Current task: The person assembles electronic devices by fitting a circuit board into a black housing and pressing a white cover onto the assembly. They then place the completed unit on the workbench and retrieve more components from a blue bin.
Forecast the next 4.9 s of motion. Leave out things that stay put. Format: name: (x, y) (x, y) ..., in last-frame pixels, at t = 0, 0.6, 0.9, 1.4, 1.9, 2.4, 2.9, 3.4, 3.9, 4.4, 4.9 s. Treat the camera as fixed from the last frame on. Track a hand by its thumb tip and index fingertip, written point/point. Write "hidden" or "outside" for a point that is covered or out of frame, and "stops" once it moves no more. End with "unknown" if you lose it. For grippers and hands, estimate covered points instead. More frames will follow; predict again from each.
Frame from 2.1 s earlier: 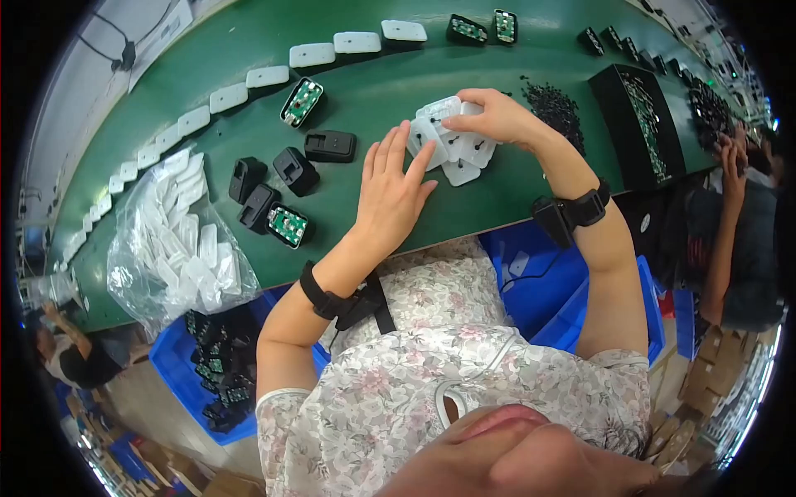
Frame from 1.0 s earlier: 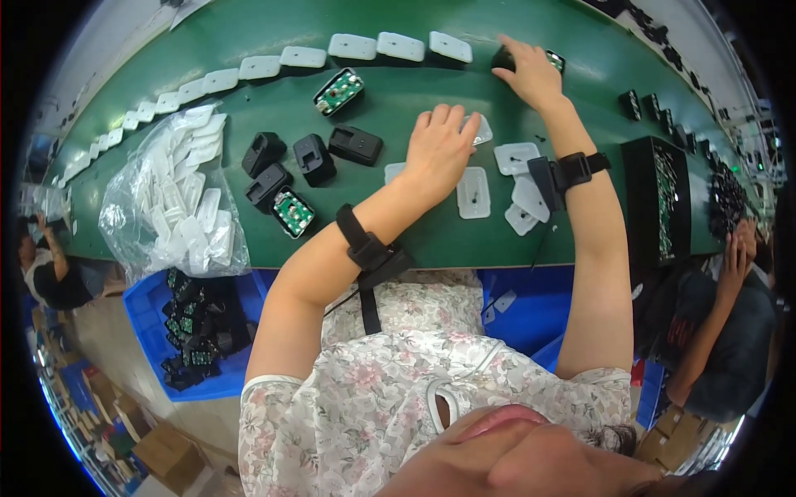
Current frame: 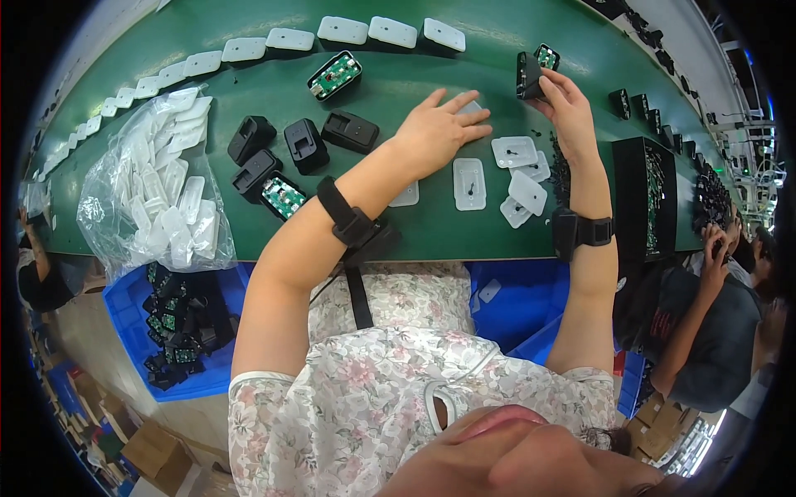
white plastic cover: (469, 112) (446, 120) (447, 115) (447, 103) (447, 89) (480, 45) (455, 38) stops
white plastic cover: (405, 191) (405, 191) (405, 191) (405, 191) (405, 191) (405, 191) (419, 148) (423, 125) (442, 128) (475, 104) (502, 85)
black housing with circuit board: (529, 76) (457, 105) (446, 113) (445, 103) (436, 78) (469, 42) (448, 46) stops
black housing with circuit board: (547, 58) (547, 58) (547, 58) (547, 58) (547, 58) (541, 62) (535, 66) (544, 75) (480, 102) (451, 126) (455, 119)
left hand: (460, 136)/(487, 126) (417, 105)/(444, 70) (410, 116)/(439, 93) (421, 126)/(443, 97) (440, 105)/(433, 89) (427, 135)/(421, 129) (433, 188)/(423, 147) (434, 159)/(428, 105) (419, 129)/(437, 92) (413, 138)/(431, 110) (424, 130)/(427, 102)
right hand: (542, 77)/(536, 68) (474, 107)/(471, 85) (462, 115)/(457, 94) (465, 121)/(456, 99) (475, 85)/(469, 71) (495, 51)/(488, 39) (513, 35)/(522, 27) (541, 66)/(551, 54) (490, 114)/(490, 86) (458, 135)/(454, 107) (457, 113)/(460, 85)

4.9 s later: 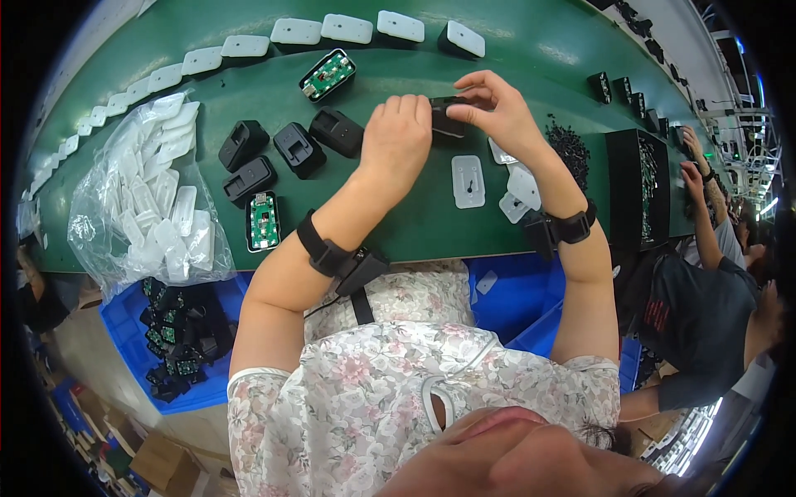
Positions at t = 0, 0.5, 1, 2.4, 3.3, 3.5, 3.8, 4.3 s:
white plastic cover: (497, 82) (521, 64) (512, 53) (487, 43) stops
white plastic cover: (468, 181) (468, 181) (465, 182) hidden (430, 130) (429, 129) (431, 130) (417, 152)
black housing with circuit board: (450, 116) (516, 48) (498, 55) (477, 51) stops
black housing: (337, 133) (337, 133) (337, 133) (330, 143) (461, 101) (470, 115) (472, 122) (491, 105)
left hand: (419, 127)/(422, 99) (469, 154)/(448, 127) (457, 225)/(475, 186) (452, 155)/(460, 124) (411, 139)/(428, 106) (413, 144)/(424, 110) (416, 142)/(415, 108) (413, 140)/(453, 124)
right hand: (453, 110)/(455, 81) (526, 60)/(524, 38) (502, 53)/(491, 42) (352, 145)/(329, 127) (474, 93)/(484, 80) (481, 83)/(489, 91) (492, 117)/(478, 95) (500, 113)/(502, 84)

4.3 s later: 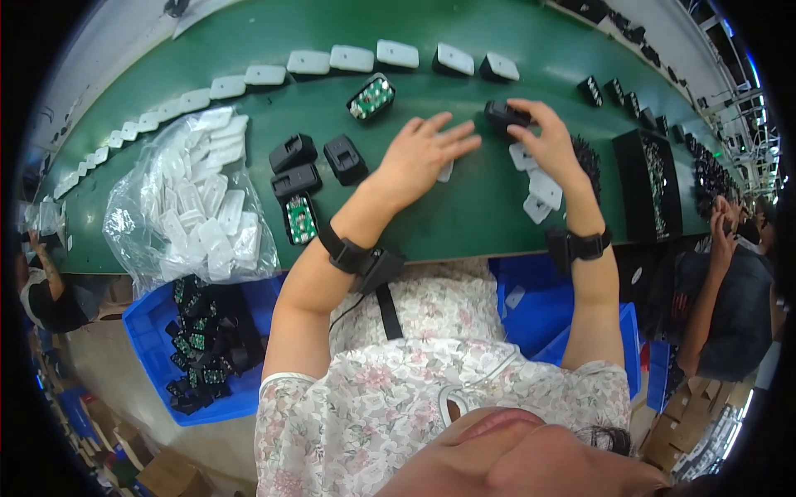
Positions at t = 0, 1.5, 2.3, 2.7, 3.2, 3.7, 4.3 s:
white plastic cover: (445, 166) hidden (468, 123) (545, 76) (517, 72) (497, 65) (497, 65)
black housing: (506, 117) (448, 142) (516, 80) (539, 61) (506, 78) (493, 74) (493, 74)
left hand: (442, 154)/(475, 138) (410, 156)/(439, 128) (447, 131)/(451, 130) (448, 138)/(447, 132) (448, 153)/(447, 145) (446, 155)/(445, 146) (506, 170)/(521, 139)
right hand: (514, 127)/(514, 101) (463, 147)/(450, 125) (472, 122)/(471, 94) (543, 75)/(545, 57) (508, 67)/(502, 64) (556, 66)/(570, 53) (573, 84)/(587, 76)

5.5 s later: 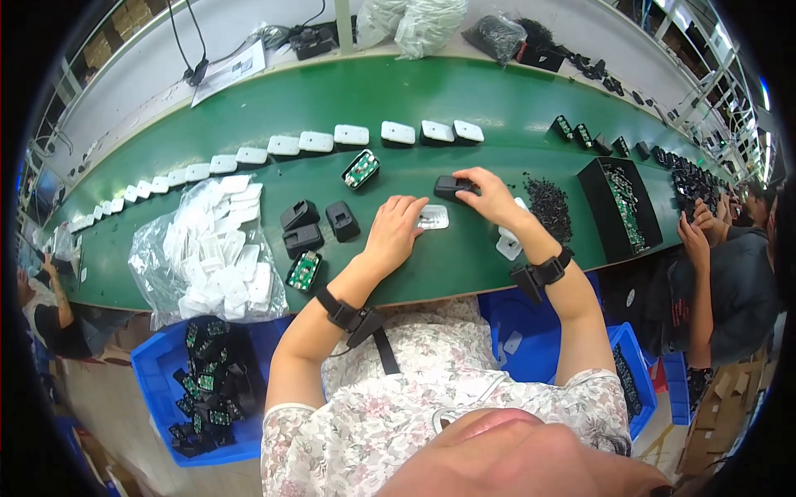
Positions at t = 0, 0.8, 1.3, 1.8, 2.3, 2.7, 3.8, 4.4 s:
white plastic cover: (430, 217) (429, 221) (432, 224) (444, 250) (453, 237) hidden hidden (496, 141)
black housing with circuit board: (454, 189) (437, 207) (435, 207) (486, 184) (476, 206) (451, 230) (461, 220) (492, 126)
left hand: (417, 228)/(426, 199) (392, 229)/(397, 198) (400, 230)/(416, 201) (439, 240)/(463, 222) (432, 239)/(442, 219) (412, 234)/(437, 211) (440, 232)/(446, 207) (451, 219)/(443, 201)
right hand: (458, 194)/(456, 175) (453, 211)/(444, 189) (450, 213)/(442, 190) (494, 192)/(495, 171) (485, 217)/(487, 193) (462, 238)/(459, 214) (467, 221)/(462, 204) (496, 133)/(495, 116)

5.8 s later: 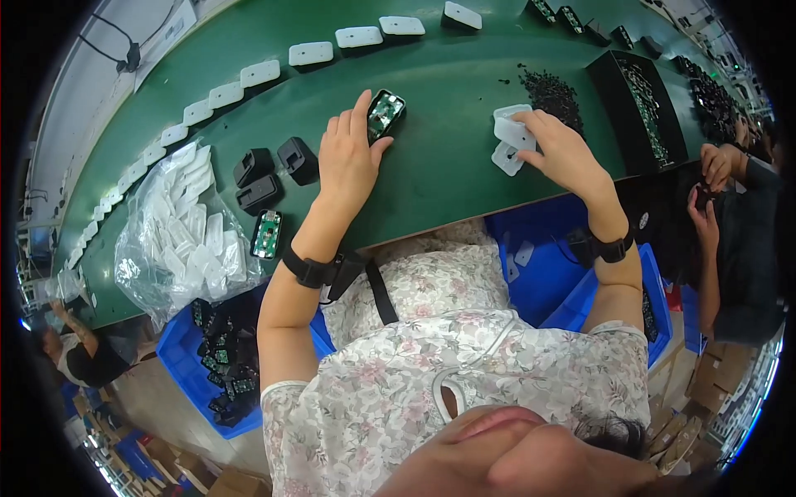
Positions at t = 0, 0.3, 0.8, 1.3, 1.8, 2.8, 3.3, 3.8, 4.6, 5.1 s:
white plastic cover: (515, 134) (448, 125) (431, 132) (414, 139) (413, 139) (415, 124) (415, 116) (481, 29) (464, 10) (464, 10)
black housing with circuit board: (384, 114) (377, 113) (431, 139) (452, 81) (450, 105) (405, 137) (411, 102) (471, 14) (459, 21) (459, 21)
black housing with circuit board: (540, 11) (540, 11) (540, 11) (540, 11) (540, 11) (540, 11) (540, 11) (540, 11) (540, 11) outside
black housing: (298, 160) (298, 160) (298, 160) (298, 160) (298, 160) (298, 160) (298, 160) (298, 160) (300, 161) (342, 148)
left hand: (384, 141)/(369, 93) (379, 138)/(350, 96) (419, 160)/(407, 103) (405, 155)/(403, 111) (406, 154)/(404, 110) (376, 168)/(397, 129) (409, 125)/(396, 115) (432, 135)/(415, 107) (324, 178)/(293, 147) (350, 160)/(331, 132)
right hand: (520, 153)/(515, 119) (463, 129)/(461, 117) (444, 154)/(425, 122) (463, 90)/(450, 61) (455, 114)/(445, 85) (429, 144)/(411, 125) (429, 104)/(421, 82) (485, 33)/(480, 6) outside outside

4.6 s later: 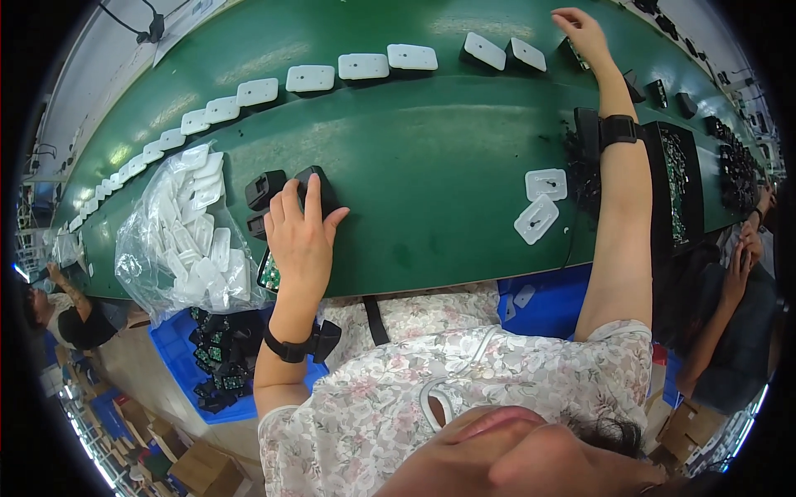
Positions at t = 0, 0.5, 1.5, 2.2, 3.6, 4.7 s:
white plastic cover: (536, 219) (536, 219) (511, 234) (467, 229) (548, 65) (532, 59)
black housing with circuit board: (573, 53) (564, 39) (541, 142) (470, 214) (549, 51) (522, 66)
black housing with circuit board: (607, 81) (607, 81) (607, 81) (607, 81) hidden (572, 69)
black housing: (317, 189) (362, 184) (334, 164) stops
left hand: (340, 211)/(312, 176) (370, 197)/(353, 167) (501, 256)/(534, 241) (420, 219)/(454, 193) (382, 183)/(374, 150) (521, 199)/(540, 166)
right hand: (544, 25)/(544, 15) (556, 34)/(563, 20) (548, 148)/(550, 114) (481, 220)/(476, 195) (550, 57)/(546, 45) (566, 69)/(570, 53)

